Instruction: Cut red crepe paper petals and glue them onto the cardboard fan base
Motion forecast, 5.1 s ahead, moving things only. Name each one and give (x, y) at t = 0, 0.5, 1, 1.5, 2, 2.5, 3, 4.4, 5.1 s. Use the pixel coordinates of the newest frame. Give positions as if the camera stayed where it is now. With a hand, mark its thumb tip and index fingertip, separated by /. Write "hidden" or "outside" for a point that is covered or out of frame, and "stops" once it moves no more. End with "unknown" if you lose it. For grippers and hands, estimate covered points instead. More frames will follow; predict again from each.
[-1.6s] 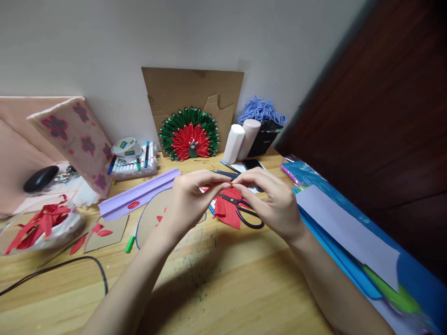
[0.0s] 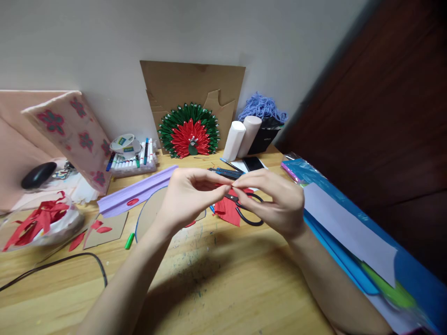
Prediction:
small red crepe paper petal: (231, 191) (232, 184) (232, 185) (234, 187) (234, 191) (229, 187) (230, 182) (232, 182) (224, 182)
left hand: (231, 189)/(234, 183) (232, 186)/(235, 183) (230, 187)/(238, 185) (230, 187)/(237, 186) (236, 189)/(239, 188) (233, 186)/(232, 184) (229, 175)/(227, 181) (236, 178)/(227, 185) (224, 170)/(225, 183)

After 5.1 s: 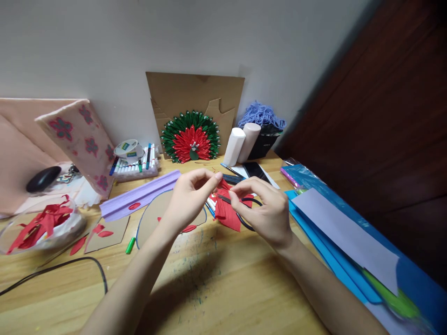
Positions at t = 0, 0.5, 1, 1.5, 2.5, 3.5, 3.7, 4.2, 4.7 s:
small red crepe paper petal: (225, 187) (223, 186) (226, 190) (227, 188) (227, 198) (181, 216) stops
left hand: (225, 175)/(226, 188) (221, 180)/(218, 189) (226, 190)/(228, 186) (228, 190)/(228, 184) (230, 212)/(237, 189) (146, 233)/(154, 231) (149, 233)/(157, 232) stops
right hand: (235, 192)/(231, 195) (235, 191)/(233, 195) (232, 192)/(230, 195) (235, 192)/(231, 194) (227, 200)/(229, 196) (181, 215)/(184, 213) stops

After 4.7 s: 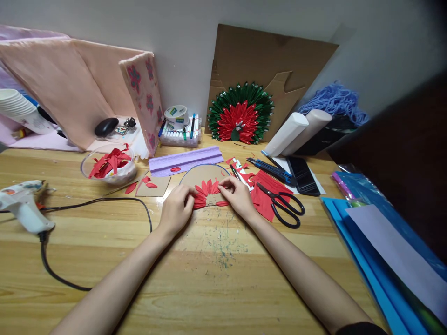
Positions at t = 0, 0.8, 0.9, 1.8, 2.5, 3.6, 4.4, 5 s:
small red crepe paper petal: (217, 187) (219, 188) (218, 188) (216, 188) (216, 189) (221, 197) (219, 201) (220, 201)
left hand: (190, 195)/(197, 196) (190, 196)/(197, 197) (190, 196)/(197, 197) (190, 196)/(197, 198) (185, 193)/(192, 194) (186, 193)/(194, 195) (187, 193)/(194, 194) (212, 216)/(221, 204)
right hand: (219, 186)/(220, 186) (226, 192)/(223, 194) (226, 191)/(222, 193) (219, 193)/(220, 194) (221, 191)/(223, 188) (227, 196)/(224, 196) (225, 201)/(224, 202) (226, 200)/(224, 202)

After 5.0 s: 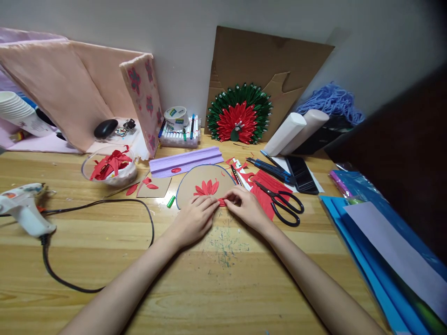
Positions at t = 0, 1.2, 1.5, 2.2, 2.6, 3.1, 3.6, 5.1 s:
small red crepe paper petal: (221, 201) (221, 201) (220, 201) (221, 202) (220, 199) (195, 149) (198, 146) (198, 146)
black-handled scissors: (275, 197) (275, 197) (275, 197) (275, 197) (275, 197) (275, 197) (275, 197) (326, 201)
red crepe paper sheet: (264, 195) (264, 195) (264, 195) (264, 195) (264, 195) (264, 195) (264, 195) (286, 190)
left hand: (213, 216)/(222, 204) (193, 196)/(199, 190) (192, 196)/(198, 192) (188, 195)/(195, 191) (193, 197)/(200, 194) (175, 191)/(182, 188) (238, 189)/(235, 191) (266, 187)/(272, 182)
right hand: (227, 200)/(225, 202) (229, 199)/(226, 200) (227, 202)/(223, 201) (225, 201)/(224, 201) (224, 197)/(223, 199) (198, 147)/(197, 149) (273, 180)/(271, 182) (297, 197)/(305, 199)

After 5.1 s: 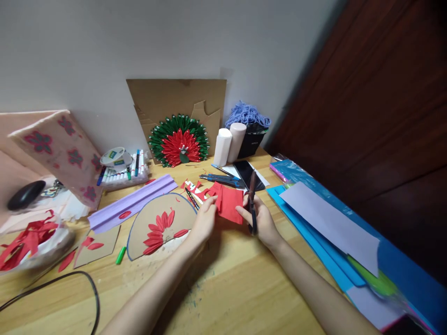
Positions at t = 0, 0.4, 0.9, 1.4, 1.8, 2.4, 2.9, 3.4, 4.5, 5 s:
black-handled scissors: (252, 205) (253, 202) (249, 207) (260, 205) (247, 203) (223, 228) (224, 226) (223, 230) (220, 233) (220, 234)
red crepe paper sheet: (229, 202) (227, 202) (221, 208) (226, 210) (208, 204) (207, 205) (207, 205) (201, 206) (194, 215) (188, 216)
left hand: (215, 203)/(221, 196) (216, 193)/(220, 194) (229, 212)/(224, 199) (230, 205)/(227, 212) (209, 189)/(206, 202) (207, 190)/(200, 204) (208, 191)/(198, 205) (203, 194)/(193, 207) (200, 201)/(191, 212) (195, 198)/(188, 209)
right hand: (234, 208)/(244, 206) (235, 206)/(245, 204) (232, 214)/(244, 210) (237, 206)/(247, 206) (241, 204)/(234, 212) (239, 223)/(217, 244) (243, 222)/(220, 244) (237, 231)/(225, 247) (229, 239)/(227, 249) (225, 246)/(231, 251)

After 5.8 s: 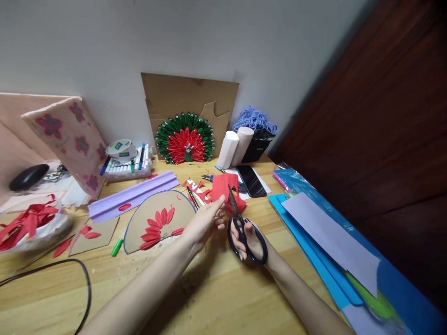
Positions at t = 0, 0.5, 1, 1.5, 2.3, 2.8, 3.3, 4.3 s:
black-handled scissors: (237, 221) (231, 226) (233, 224) (232, 226) stops
red crepe paper sheet: (223, 188) (212, 188) (219, 193) (221, 193) (230, 203) stops
small red crepe paper cutting: hidden hidden hidden hidden (213, 200) (217, 204) (218, 206) (220, 208)
left hand: (230, 194)/(228, 210) (220, 192)/(217, 202) (227, 199)/(223, 207) (221, 194)/(217, 205) (215, 190)/(212, 195) (223, 196)/(218, 208) (224, 197)/(219, 208) (227, 201)/(220, 208)
right hand: (245, 222)/(235, 236) (246, 231)/(227, 242) (249, 228)/(226, 239) (246, 230)/(229, 242) (237, 235)/(229, 245) (245, 231)/(226, 245) (235, 231)/(228, 243) (244, 231)/(227, 244)

